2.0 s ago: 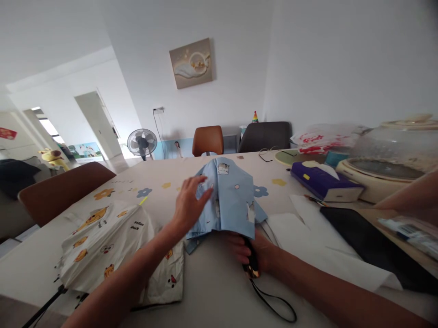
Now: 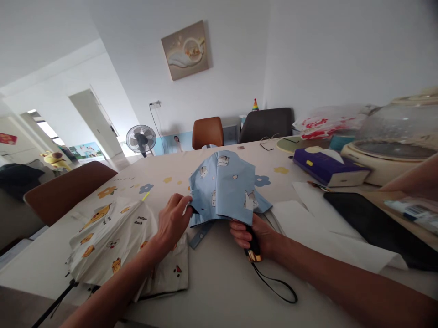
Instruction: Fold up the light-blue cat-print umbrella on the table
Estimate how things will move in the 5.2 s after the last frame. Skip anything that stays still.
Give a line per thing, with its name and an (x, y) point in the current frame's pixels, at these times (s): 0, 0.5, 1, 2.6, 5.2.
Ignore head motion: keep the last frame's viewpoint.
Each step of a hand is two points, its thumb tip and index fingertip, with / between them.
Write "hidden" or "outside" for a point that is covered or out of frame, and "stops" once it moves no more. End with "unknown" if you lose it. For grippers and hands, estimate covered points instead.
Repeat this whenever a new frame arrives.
light-blue cat-print umbrella: (221, 190) (243, 179) (249, 173) (236, 188) (267, 189)
left hand: (186, 206)/(191, 200) (187, 210)/(191, 204) (239, 207)/(247, 193) (229, 150)/(225, 150) (256, 210)/(248, 176)
right hand: (232, 217)/(244, 226) (234, 212)/(243, 226) (239, 209)/(245, 225) (223, 233)/(242, 254) unknown

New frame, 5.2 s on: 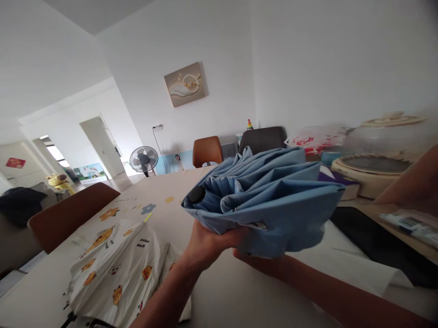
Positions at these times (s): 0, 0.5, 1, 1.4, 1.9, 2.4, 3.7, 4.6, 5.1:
light-blue cat-print umbrella: (257, 208) (254, 204) (230, 191) (212, 188) (230, 204) (229, 210) (235, 215) (222, 215) (236, 201)
left hand: (248, 227)/(240, 196) (246, 217)/(236, 187) (223, 185)/(214, 174) (207, 178)/(201, 173) (223, 192)/(219, 189) unknown

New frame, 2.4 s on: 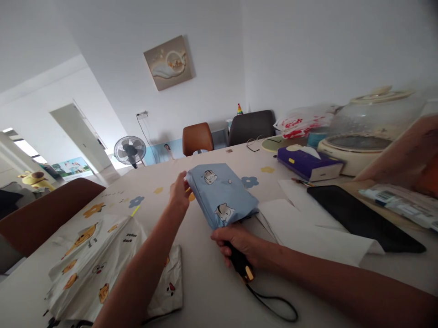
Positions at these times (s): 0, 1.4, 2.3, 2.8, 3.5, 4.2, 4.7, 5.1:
light-blue cat-print umbrella: (219, 197) (225, 202) (212, 203) (225, 188) (215, 192) (223, 210) (224, 210) (211, 207)
right hand: (213, 235)/(221, 239) (212, 235)/(221, 237) (216, 235)/(226, 237) (219, 241)/(227, 246) (218, 251)/(203, 235) (209, 244)/(216, 245) (210, 242)/(216, 244) (212, 223)/(218, 236)

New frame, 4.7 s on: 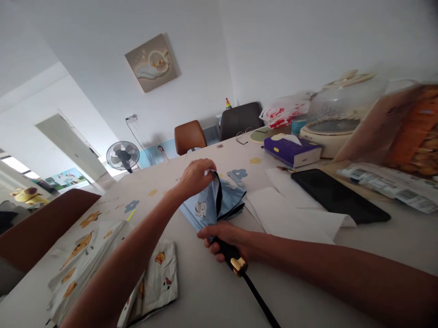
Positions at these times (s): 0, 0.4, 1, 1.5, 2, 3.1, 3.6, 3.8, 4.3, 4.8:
light-blue cat-print umbrella: (211, 203) (199, 202) (196, 206) (211, 181) (199, 185) (197, 190) (209, 205) (211, 208) (212, 207) (201, 197)
left hand: (210, 174)/(218, 173) (148, 219)/(151, 219) (151, 244)/(158, 247) (191, 198)/(173, 177) (173, 172)/(174, 165) (170, 172)/(173, 170) (197, 176)/(203, 169) (219, 185)/(235, 181) (206, 183)/(210, 181) (158, 215)/(162, 210)
right hand: (200, 235)/(205, 235) (201, 217)/(208, 228) (204, 233)/(211, 232) (203, 236)/(208, 238) (208, 245)/(221, 247) (201, 244)/(211, 243) unknown

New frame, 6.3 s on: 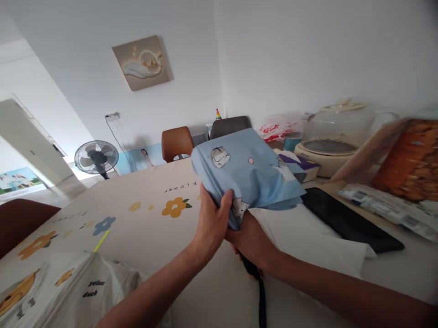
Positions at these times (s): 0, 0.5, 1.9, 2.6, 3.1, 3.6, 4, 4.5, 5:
light-blue cat-print umbrella: (238, 178) (216, 194) (209, 199) (219, 188) (215, 205) (212, 211) (216, 232) (220, 233) (206, 225)
left hand: (228, 191)/(218, 181) (197, 170)/(196, 167) (153, 167)/(152, 164) (215, 208)/(212, 207) (220, 200)/(221, 215) unknown
right hand: (221, 225)/(226, 220) (221, 256)/(235, 261) (228, 250)/(228, 252) (244, 223)/(241, 235) (224, 255)/(214, 265) (213, 269)/(224, 276) (209, 274)/(220, 283) (209, 273)/(217, 274) (207, 254)/(215, 264)

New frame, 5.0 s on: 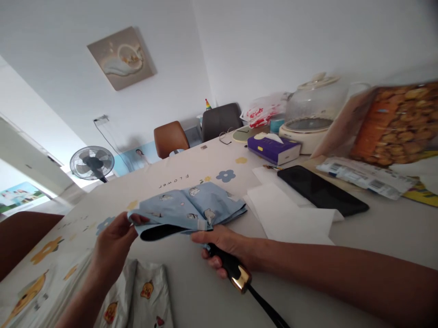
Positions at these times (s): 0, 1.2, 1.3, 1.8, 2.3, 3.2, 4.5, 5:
light-blue cat-print umbrella: (192, 211) (190, 221) (190, 215) (211, 182) (208, 183) (187, 203) (197, 203) (204, 218)
left hand: (144, 222)/(139, 222) (127, 266)/(113, 286) (127, 262)/(112, 281) (196, 211)/(181, 188) (176, 170)/(172, 165) (157, 172)/(157, 171) (160, 172)/(162, 176) (202, 188)/(207, 181)
right hand: (193, 235)/(201, 243) (202, 248)/(210, 247) (202, 245)/(210, 244) (202, 232)/(205, 232) (204, 245)/(206, 238) (202, 256)/(200, 256) (198, 246)/(204, 236) (201, 256)/(208, 251)

